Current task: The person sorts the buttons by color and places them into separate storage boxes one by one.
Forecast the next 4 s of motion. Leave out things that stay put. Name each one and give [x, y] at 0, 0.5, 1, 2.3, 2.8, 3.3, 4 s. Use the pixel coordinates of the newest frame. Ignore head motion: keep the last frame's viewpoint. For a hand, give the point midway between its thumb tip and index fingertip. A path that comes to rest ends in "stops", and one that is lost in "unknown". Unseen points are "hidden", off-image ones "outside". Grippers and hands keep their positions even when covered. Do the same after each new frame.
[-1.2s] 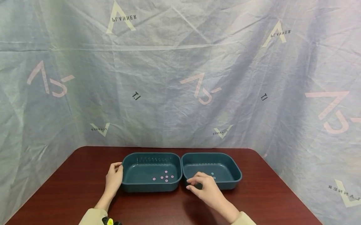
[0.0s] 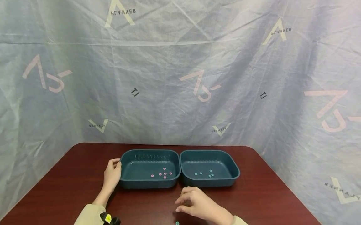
small light blue button: [177, 223] [177, 223] [177, 222] hidden [177, 218] [180, 205] [186, 183]
right hand: [175, 209] [175, 218] [177, 222] [177, 222] [176, 217] [180, 204] [186, 183]

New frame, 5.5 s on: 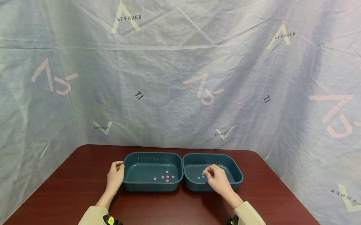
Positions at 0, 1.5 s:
small light blue button: [204, 173] [213, 170]
right hand: [205, 174] [213, 170]

